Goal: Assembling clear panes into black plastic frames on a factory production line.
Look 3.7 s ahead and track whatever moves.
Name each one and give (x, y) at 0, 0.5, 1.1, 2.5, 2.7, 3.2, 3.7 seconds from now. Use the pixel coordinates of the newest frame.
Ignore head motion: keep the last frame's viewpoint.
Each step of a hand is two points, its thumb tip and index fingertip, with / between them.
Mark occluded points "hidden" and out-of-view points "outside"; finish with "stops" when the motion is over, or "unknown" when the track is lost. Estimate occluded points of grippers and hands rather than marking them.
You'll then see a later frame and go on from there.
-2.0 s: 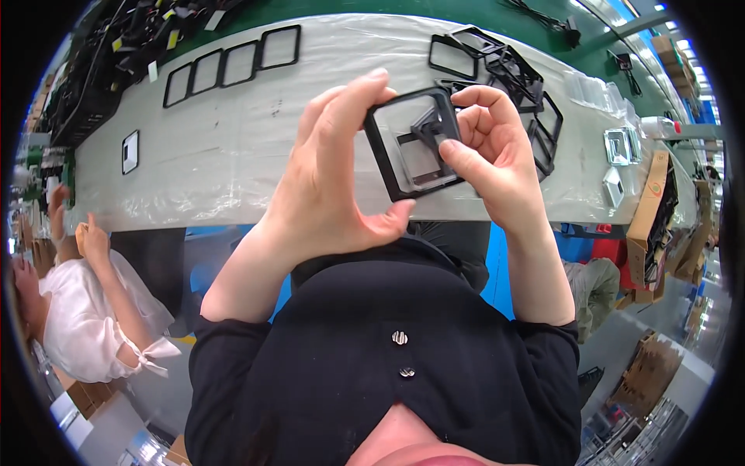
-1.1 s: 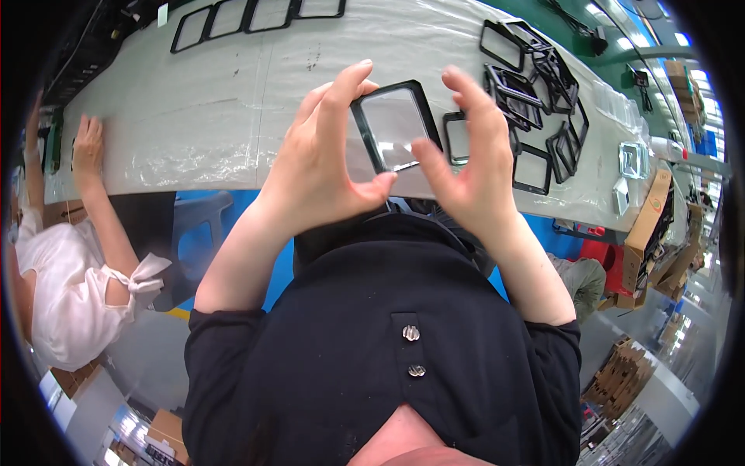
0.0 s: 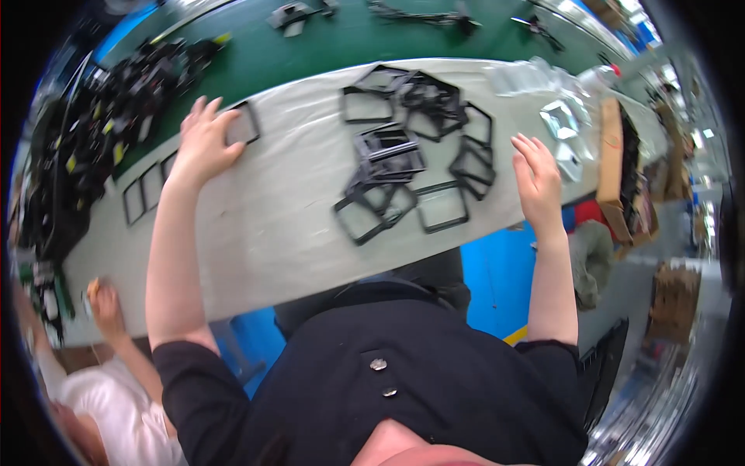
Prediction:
black plastic frame: (367, 105) (345, 116) (303, 187) (268, 257) (273, 247) (281, 239) (280, 110)
clear plastic pane: hidden hidden (521, 84) (283, 244) (284, 239) (288, 236) (280, 109)
left hand: (238, 139)/(237, 110) (328, 145)/(319, 138) (298, 217)/(293, 153) (302, 277)/(203, 221) (304, 264)/(231, 211) (291, 257)/(273, 222) (283, 131)/(273, 99)
right hand: (516, 154)/(514, 139) (497, 89)/(506, 75) (518, 84)/(513, 75) (288, 247)/(287, 192) (297, 265)/(280, 218) (298, 276)/(288, 244) (519, 178)/(512, 157)

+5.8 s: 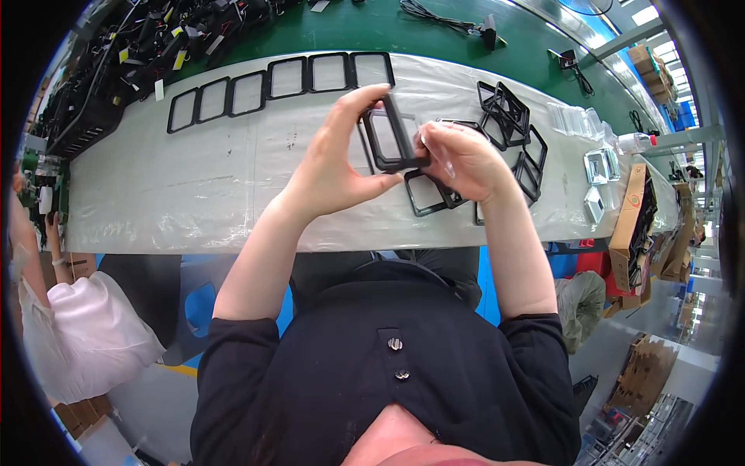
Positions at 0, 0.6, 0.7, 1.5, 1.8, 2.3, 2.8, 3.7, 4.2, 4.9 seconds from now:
black plastic frame: (392, 134) (358, 171) (357, 190) (338, 197) (344, 209) (337, 206) (312, 180) (301, 185) (299, 184) (258, 190)
clear plastic pane: (428, 144) (390, 165) (380, 180) (368, 189) (359, 209) (353, 206) (313, 183) (269, 195) (268, 194) (171, 156)
stack of shiny reflectors: (601, 167) (601, 167) (601, 167) (601, 167) (601, 167) (601, 167) (601, 167) (592, 169) (590, 163) (194, 60)
left hand: (398, 176)/(393, 88) (390, 213)/(341, 122) (395, 233)/(332, 131) (393, 233)/(306, 151) (400, 255)/(305, 160) (391, 252)/(309, 155) (322, 208)/(303, 168) (292, 213)/(279, 176) (289, 212)/(281, 174) (315, 205)/(303, 169)
right hand: (430, 126)/(418, 138) (415, 150)/(411, 137) (396, 165)/(403, 144) (390, 180)/(402, 169) (372, 196)/(386, 152) (364, 194)/(380, 151) (329, 202)/(327, 170) (590, 173)/(622, 153) (590, 170)/(599, 157) (229, 73)/(222, 52)

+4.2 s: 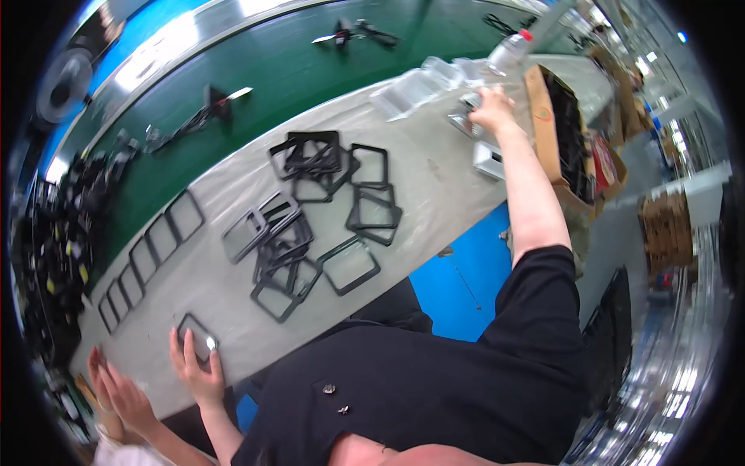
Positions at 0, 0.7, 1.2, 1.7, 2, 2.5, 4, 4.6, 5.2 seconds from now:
black plastic frame: (197, 338) (161, 380) (161, 380) (173, 353) (128, 342) (122, 351) stops
black plastic frame: (244, 235) (244, 235) (244, 235) (244, 235) (244, 235) (244, 235) (220, 291) (233, 322) (224, 363)
clear plastic pane: (197, 338) (122, 351) stops
clear plastic pane: hidden hidden hidden hidden hidden hidden hidden (262, 290) (239, 352)
stack of shiny reflectors: (470, 114) (79, 393) hidden hidden hidden hidden hidden hidden hidden
left hand: (211, 352)/(188, 330) (222, 340)/(196, 320) (216, 339)/(187, 326) (184, 313)/(153, 299) (144, 306)/(126, 271) (208, 287)/(206, 258) (236, 310)/(219, 271) (271, 346)/(207, 312) (271, 392)/(175, 354)
right hand: (476, 119)/(481, 97) (103, 311)/(92, 290) (65, 339)/(54, 320) unknown

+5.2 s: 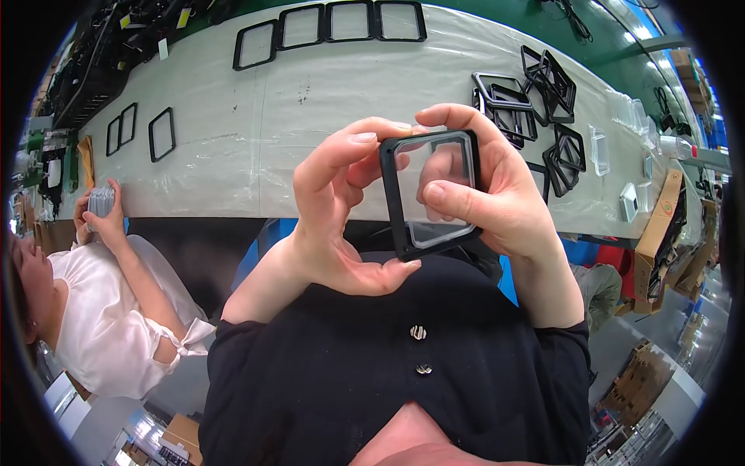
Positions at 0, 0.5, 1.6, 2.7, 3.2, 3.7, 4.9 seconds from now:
black plastic frame: (350, 21) (350, 21) (350, 21) (350, 21) (244, 49) (196, 69) (196, 69)
black plastic frame: (400, 21) (400, 21) (400, 21) (400, 21) (286, 39) (229, 58) (229, 58)
black plastic frame: (432, 193) (429, 201) (362, 161) (458, 28) (338, 27) (260, 47) (270, 46)
black plastic frame: (501, 91) (501, 91) (501, 91) hidden hidden hidden (464, 59)
black plastic frame: (255, 44) (255, 44) hidden (254, 45) (175, 83) hidden (146, 98)
black plastic frame: (302, 26) (302, 26) hidden (304, 25) (209, 58) hidden (168, 80)
clear plastic pane: (350, 21) (350, 21) (350, 21) (350, 21) (242, 50) hidden hidden
clear plastic pane: (400, 21) (400, 21) (400, 21) (400, 21) (284, 39) hidden hidden
clear plastic pane: (433, 192) (428, 201) (361, 161) (458, 28) (338, 27) (260, 47) (270, 46)
left hand: (413, 266)/(368, 132) (414, 268)/(377, 152) (362, 196)/(323, 117) (339, 57)/(314, 23) (228, 63)/(205, 55) (182, 74)/(170, 67) (448, 87)/(429, 80)
right hand: (431, 193)/(418, 116) (422, 204)/(418, 119) (379, 199)/(372, 156) (437, 42)/(463, 28) (319, 45)/(350, 26) (267, 78)/(285, 42) (610, 152)/(609, 148)

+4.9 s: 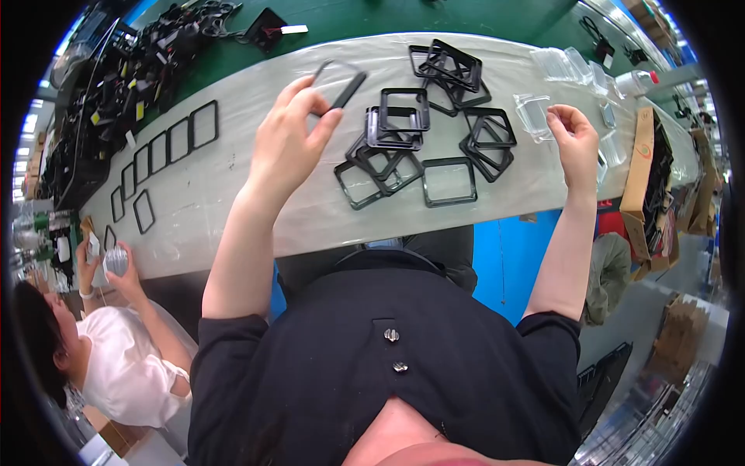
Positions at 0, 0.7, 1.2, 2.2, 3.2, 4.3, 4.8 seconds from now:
black plastic frame: (335, 87) (273, 161) (255, 215) (257, 228) (210, 198) (157, 197) (157, 197)
black plastic frame: (404, 110) (404, 110) (404, 110) (404, 110) hidden (407, 103) (391, 89)
clear plastic pane: (536, 115) (353, 156) (274, 207) (267, 225) (211, 198) (157, 197) (157, 197)
left hand: (336, 117)/(321, 116) (290, 188)/(284, 124) (293, 266)/(213, 165) (285, 266)/(211, 194) (223, 217)/(211, 189) (396, 146)/(392, 109) (382, 114)/(372, 102)
right hand: (548, 113)/(547, 110) (371, 170)/(365, 159) (273, 207)/(284, 153) (259, 220)/(267, 159) (318, 226)/(311, 189) (537, 122)/(548, 111) (537, 133)/(550, 116)

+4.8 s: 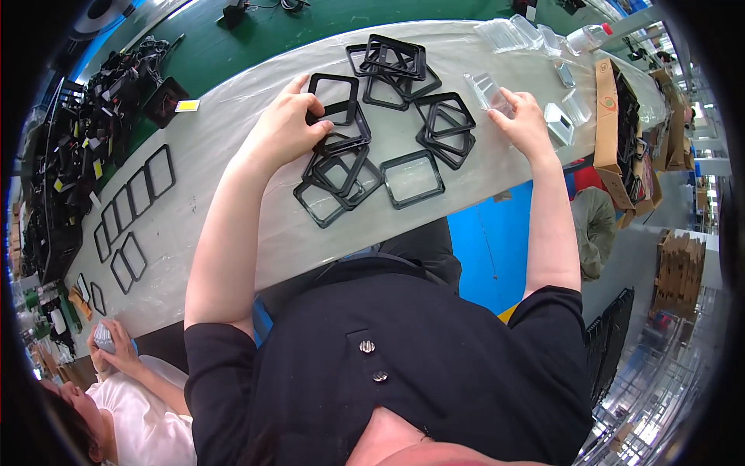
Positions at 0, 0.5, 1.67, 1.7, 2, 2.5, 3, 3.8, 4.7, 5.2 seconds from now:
black plastic frame: (332, 99) (298, 114) (253, 277) (254, 278) (252, 285) (235, 256) (241, 252) (228, 272) (169, 250) (143, 239)
clear plastic pane: (494, 97) (334, 132) (233, 296) (234, 296) (235, 301) (227, 263) (236, 255) (226, 273) (168, 251) (143, 239)
left hand: (329, 126)/(317, 116) (306, 156)/(290, 150) (306, 308)/(140, 260) (306, 309)/(140, 260) (304, 312)/(152, 256) (272, 266)/(200, 224) (270, 267)/(244, 235) (264, 289)/(232, 255) (155, 227)/(143, 203) (326, 142)/(303, 106)
right hand: (490, 107)/(501, 87) (361, 113)/(366, 100) (268, 279)/(251, 189) (268, 278)/(251, 188) (264, 279)/(250, 191) (272, 269)/(255, 234) (278, 265)/(259, 238) (269, 276)/(244, 235) (480, 120)/(479, 107) (490, 102)/(497, 89)

